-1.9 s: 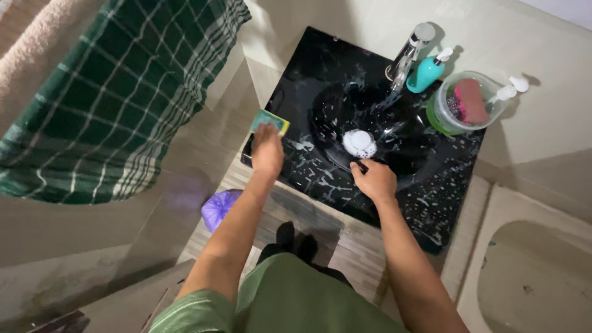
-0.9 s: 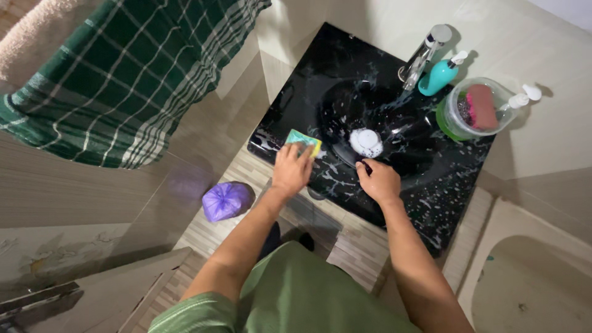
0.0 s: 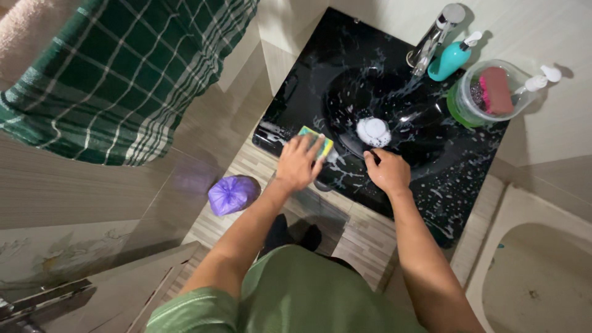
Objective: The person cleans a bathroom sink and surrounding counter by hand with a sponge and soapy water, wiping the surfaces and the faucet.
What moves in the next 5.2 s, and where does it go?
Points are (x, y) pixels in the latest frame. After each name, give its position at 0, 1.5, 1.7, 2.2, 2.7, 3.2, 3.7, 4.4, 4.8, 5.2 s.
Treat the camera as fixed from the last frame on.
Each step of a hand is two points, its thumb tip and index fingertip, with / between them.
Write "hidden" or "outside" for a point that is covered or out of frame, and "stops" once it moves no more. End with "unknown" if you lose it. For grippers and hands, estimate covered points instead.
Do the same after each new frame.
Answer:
green and yellow sponge: (315, 143) (330, 146) (290, 119) (333, 139) (304, 120) (293, 101) (315, 118) (323, 119) (295, 95) (305, 124)
left hand: (320, 158)/(319, 137) (335, 158)/(338, 137) (295, 129)/(294, 109) (336, 152)/(340, 132) (311, 134)/(308, 112) (300, 114)/(298, 93) (319, 131)/(321, 110) (324, 130)/(327, 109) (301, 108)/(298, 87) (303, 137)/(307, 117)

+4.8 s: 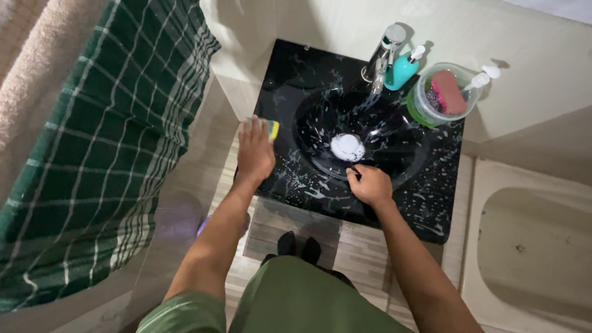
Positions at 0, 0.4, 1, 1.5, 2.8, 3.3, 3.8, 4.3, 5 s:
green and yellow sponge: (263, 129) (280, 154) (287, 157) (280, 163) (280, 165) (294, 176) (300, 176) (263, 165) (260, 161)
left hand: (271, 140)/(263, 120) (281, 168)/(279, 148) (290, 172)/(287, 150) (283, 178)/(282, 158) (286, 180)/(281, 158) (296, 191)/(296, 169) (306, 192)/(303, 170) (271, 181)/(268, 160) (264, 176)/(261, 154)

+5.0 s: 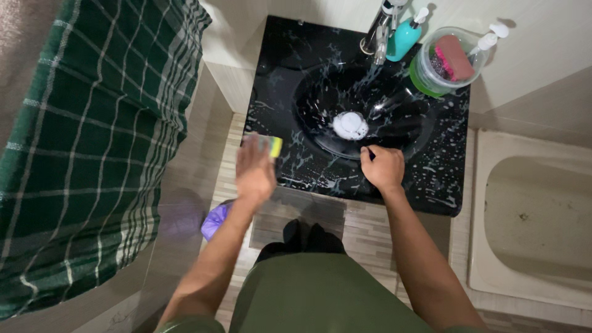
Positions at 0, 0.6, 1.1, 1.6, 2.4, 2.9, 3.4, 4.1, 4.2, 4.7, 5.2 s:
green and yellow sponge: (264, 145) (324, 168) (261, 155) (328, 170) (337, 173) (254, 152) (330, 164) (272, 149) (294, 154) (270, 154) (321, 165)
left hand: (270, 161)/(265, 138) (324, 186)/(325, 162) (275, 171)/(265, 148) (326, 188)/(332, 166) (337, 191)/(345, 171) (262, 166)/(256, 148) (332, 182)/(332, 160) (283, 161)/(277, 142) (301, 172)/(299, 150) (279, 169)/(275, 150) (324, 186)/(326, 163)

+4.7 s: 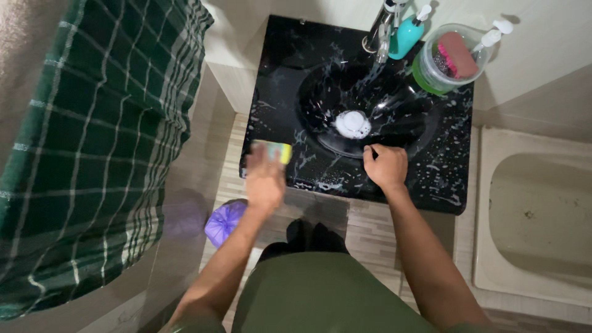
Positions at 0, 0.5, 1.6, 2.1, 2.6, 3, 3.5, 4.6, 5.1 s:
green and yellow sponge: (272, 153) (323, 164) (313, 165) (276, 153) (297, 154) (264, 146) (314, 162) (270, 146) (324, 154)
left hand: (281, 168)/(276, 149) (326, 185)/(328, 162) (313, 184)/(316, 164) (285, 167)/(281, 148) (300, 174)/(302, 151) (275, 160)/(270, 140) (317, 181)/(318, 159) (281, 161)/(276, 144) (329, 171)/(328, 151)

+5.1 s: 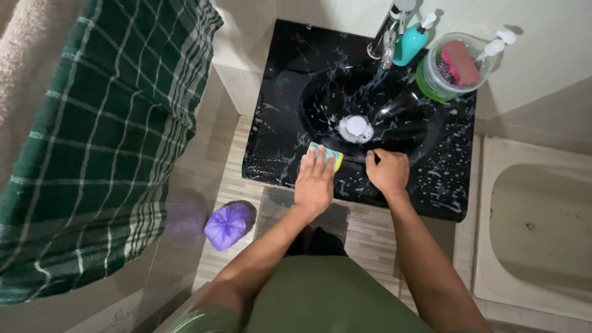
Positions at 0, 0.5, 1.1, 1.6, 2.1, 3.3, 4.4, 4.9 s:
green and yellow sponge: (326, 157) (264, 131) (277, 129) (296, 130) (293, 122) (345, 175) (363, 173) (434, 186)
left hand: (331, 174)/(330, 154) (274, 144)/(269, 126) (286, 142)/(281, 124) (303, 147)/(301, 127) (300, 137)/(299, 117) (341, 187)/(346, 173) (312, 153)/(306, 133) (313, 155)/(308, 134)
right hand: (369, 151)/(372, 155) (368, 151)/(371, 153) (368, 150)/(371, 152) (368, 151)/(371, 153) (367, 152)/(371, 155) (369, 159)/(370, 152) (351, 180)/(362, 159) (416, 189)/(426, 179)

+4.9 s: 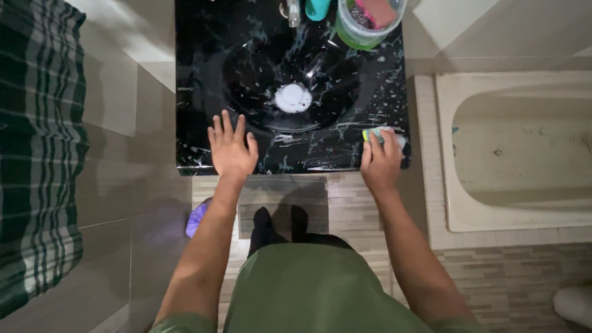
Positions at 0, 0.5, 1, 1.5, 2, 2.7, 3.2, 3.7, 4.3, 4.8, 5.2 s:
green and yellow sponge: (379, 138) (317, 144) (321, 139) (391, 128) (301, 142) (295, 143) (395, 132) (327, 145) (313, 147) (390, 139) (296, 150)
left hand: (250, 135)/(241, 114) (265, 137)/(261, 119) (263, 137)/(260, 120) (263, 137)/(261, 121) (263, 137)/(259, 121) (263, 133)/(258, 118) stops
right hand: (363, 145)/(370, 133) (303, 164)/(316, 136) (305, 163)/(323, 140) (364, 137)/(389, 116) (286, 160)/(300, 126) (276, 173)/(289, 136) (368, 139)/(398, 120) (322, 158)/(326, 142) (316, 162)/(312, 149) (384, 143)/(386, 141) (297, 160)/(296, 153)

